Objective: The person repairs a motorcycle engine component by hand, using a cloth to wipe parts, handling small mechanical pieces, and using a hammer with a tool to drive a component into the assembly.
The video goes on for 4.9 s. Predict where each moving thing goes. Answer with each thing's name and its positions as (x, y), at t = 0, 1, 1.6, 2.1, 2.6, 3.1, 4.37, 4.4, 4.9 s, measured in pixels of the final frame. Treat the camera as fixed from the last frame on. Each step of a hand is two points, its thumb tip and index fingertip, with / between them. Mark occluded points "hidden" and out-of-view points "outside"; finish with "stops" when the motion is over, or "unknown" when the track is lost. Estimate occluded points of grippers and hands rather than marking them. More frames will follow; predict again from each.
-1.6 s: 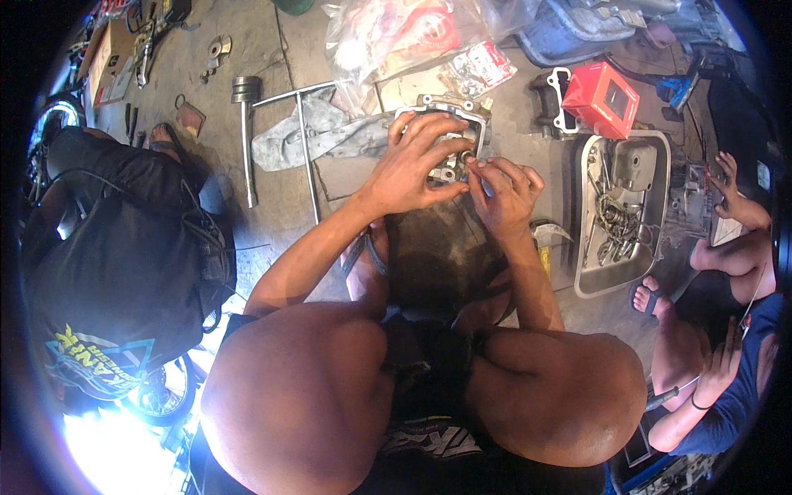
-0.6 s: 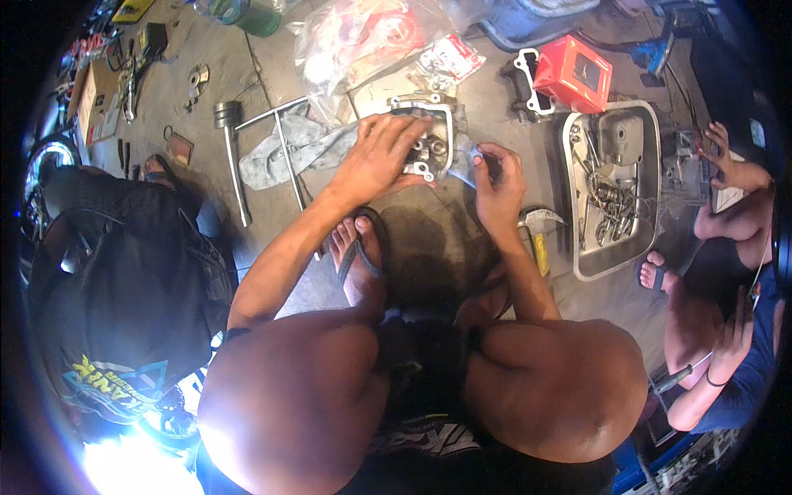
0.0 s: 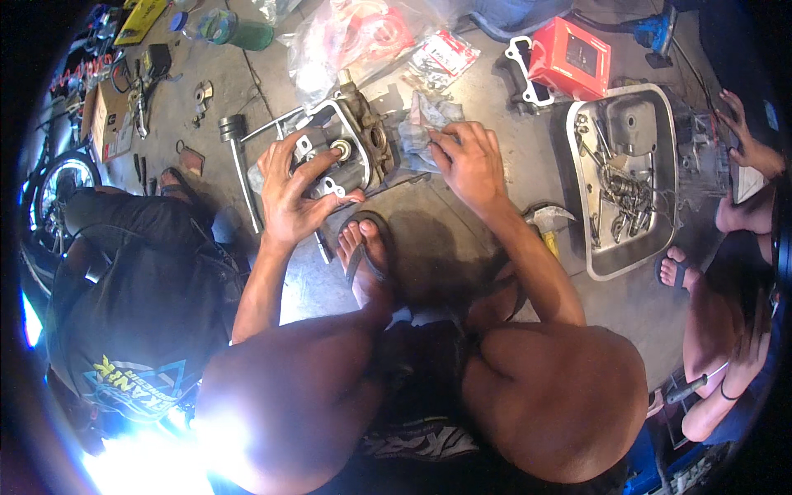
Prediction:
metal engine cylinder head: (340, 146) (308, 161) (284, 182) (356, 154) (394, 131) (431, 129) (445, 151) (446, 149) (467, 138)
pinkish-grey cloth rag: (421, 134) (409, 119) (415, 126) (435, 124) (459, 126) (482, 126) (501, 125) (501, 125) (452, 120)
left hand: (354, 197)/(332, 153) (331, 215)/(292, 174) (310, 240)/(265, 199) (365, 216)/(339, 164) (400, 196)/(387, 136) (427, 193)/(435, 136) (443, 213)/(452, 163) (444, 211)/(453, 162) (472, 187)/(487, 150)
right hand: (436, 150)/(439, 137) (428, 116)/(412, 89) (468, 145)/(477, 126) (478, 147)/(476, 130) (475, 161)/(477, 147) (488, 143)/(498, 124) (499, 146)/(476, 139) (502, 146)/(476, 137) (501, 148)/(489, 129)

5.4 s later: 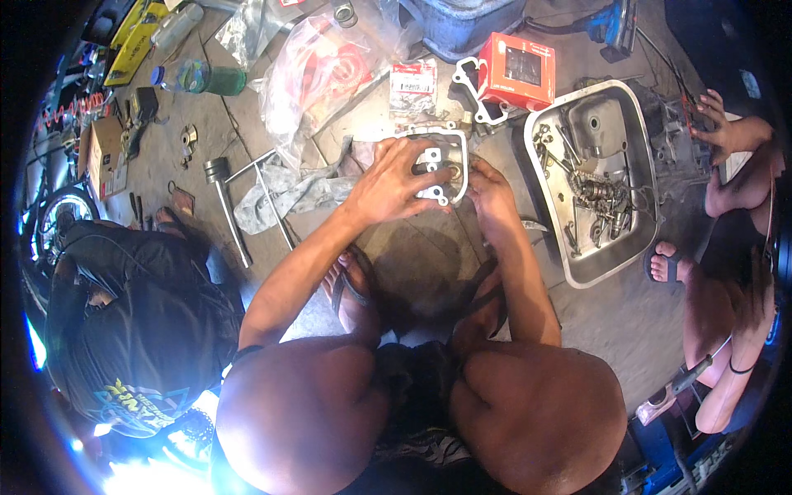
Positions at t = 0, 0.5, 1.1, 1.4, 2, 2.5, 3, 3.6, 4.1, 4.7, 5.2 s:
small clear parts packet with red label: (412, 90) (412, 90) (412, 90) (412, 90) (412, 90) (412, 90) (412, 90) (418, 84) (469, 162) (484, 208) (491, 225)
left hand: (439, 209)/(449, 173) (440, 209)/(451, 178) (434, 211)/(447, 182) (437, 210)/(449, 181) (440, 206)/(450, 173) (449, 206)/(449, 163) (452, 202)/(449, 152) (404, 90)/(385, 75) (450, 167)/(435, 135) (464, 200)/(461, 186) (461, 216)/(459, 210)
right hand: (467, 173)/(456, 159) (468, 175)/(457, 161) (465, 179)/(459, 163) (464, 177)/(461, 160) (473, 159)/(467, 153) (459, 173)/(471, 145) (459, 170)/(470, 148) (473, 174)/(480, 156) (490, 177)/(490, 153) (480, 198)/(482, 183) (479, 226)/(482, 203)

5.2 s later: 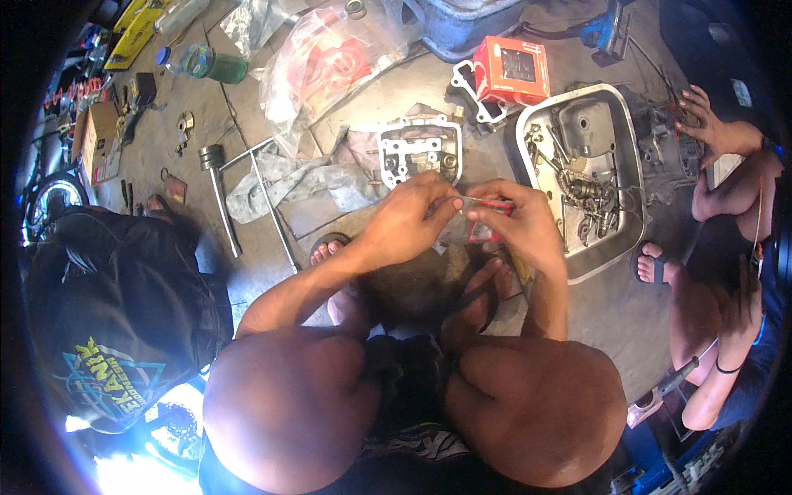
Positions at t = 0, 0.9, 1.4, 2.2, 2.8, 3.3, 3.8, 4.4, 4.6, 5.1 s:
T-handle socket wrench: (270, 205) (270, 205) (270, 205) (270, 205) (270, 205) (270, 205) (270, 205) (266, 208) (270, 218) (479, 182)
left hand: (454, 206)/(452, 200) (436, 175)/(445, 159) (441, 174)/(454, 156) (445, 163)/(457, 148) (445, 172)/(451, 161) (441, 183)/(445, 169) (386, 168)/(378, 153) (268, 215)/(263, 214) (269, 225)/(266, 219) (441, 214)/(446, 192)
right hand: (472, 216)/(475, 195) (456, 185)/(459, 177) (461, 187)/(464, 177) (456, 185)/(454, 169) (454, 186)/(453, 173) (459, 191)/(461, 170) (458, 176)/(470, 153) (457, 167)/(476, 142) (459, 167)/(475, 148) (457, 213)/(466, 163)

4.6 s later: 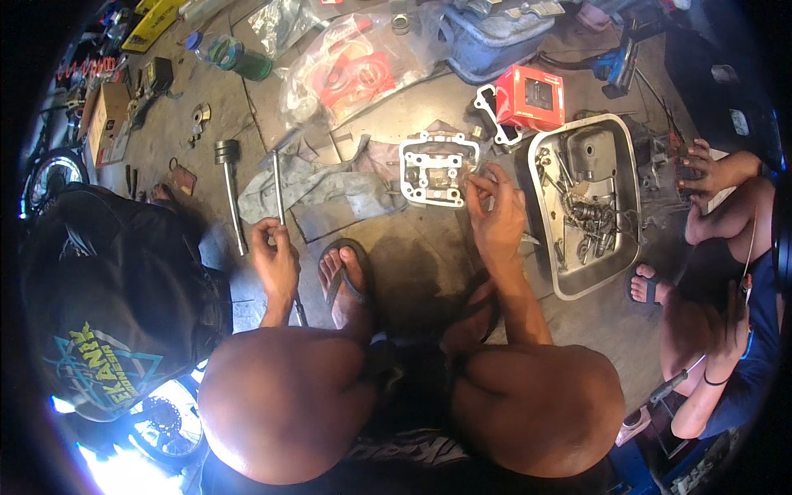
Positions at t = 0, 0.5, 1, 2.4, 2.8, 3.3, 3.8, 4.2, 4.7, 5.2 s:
T-handle socket wrench: (282, 220) (494, 199) (499, 207) (577, 278) (568, 241) (554, 223) (556, 222) (547, 225) (546, 224) (527, 211)
left hand: (280, 227)/(278, 221) (458, 226)/(463, 206) (468, 235)/(472, 218) (469, 194)/(471, 175) (468, 195)/(472, 175) (468, 196)/(471, 176) (464, 192)/(469, 175) (456, 155)/(450, 143) (439, 141)/(434, 148) (449, 144)/(444, 148)
right hand: (471, 184)/(488, 167) (468, 227)/(478, 181) (505, 185)/(479, 198) (663, 343)/(717, 287) (670, 300)/(678, 273) (660, 281)/(668, 247) (639, 264)/(638, 280) (622, 280)/(622, 283) (607, 265)/(596, 278) (589, 272)/(575, 272)

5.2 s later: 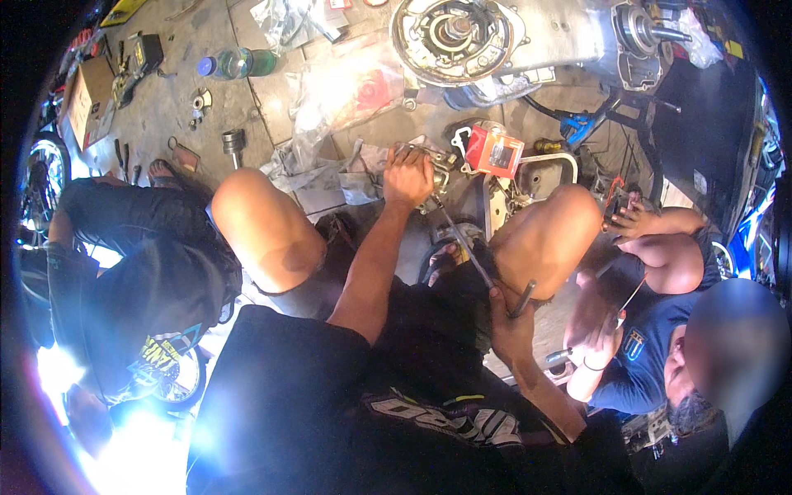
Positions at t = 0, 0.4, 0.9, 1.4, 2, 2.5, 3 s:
T-handle socket wrench: (468, 247) (460, 254) (457, 256) (458, 255) (456, 264) (465, 260) (467, 279)
right hand: (495, 290)/(490, 283) (481, 303)/(480, 293) (471, 308)/(477, 290) (475, 307)/(476, 296) (471, 311)/(472, 305) (489, 306)/(483, 306) (481, 310)/(478, 301)

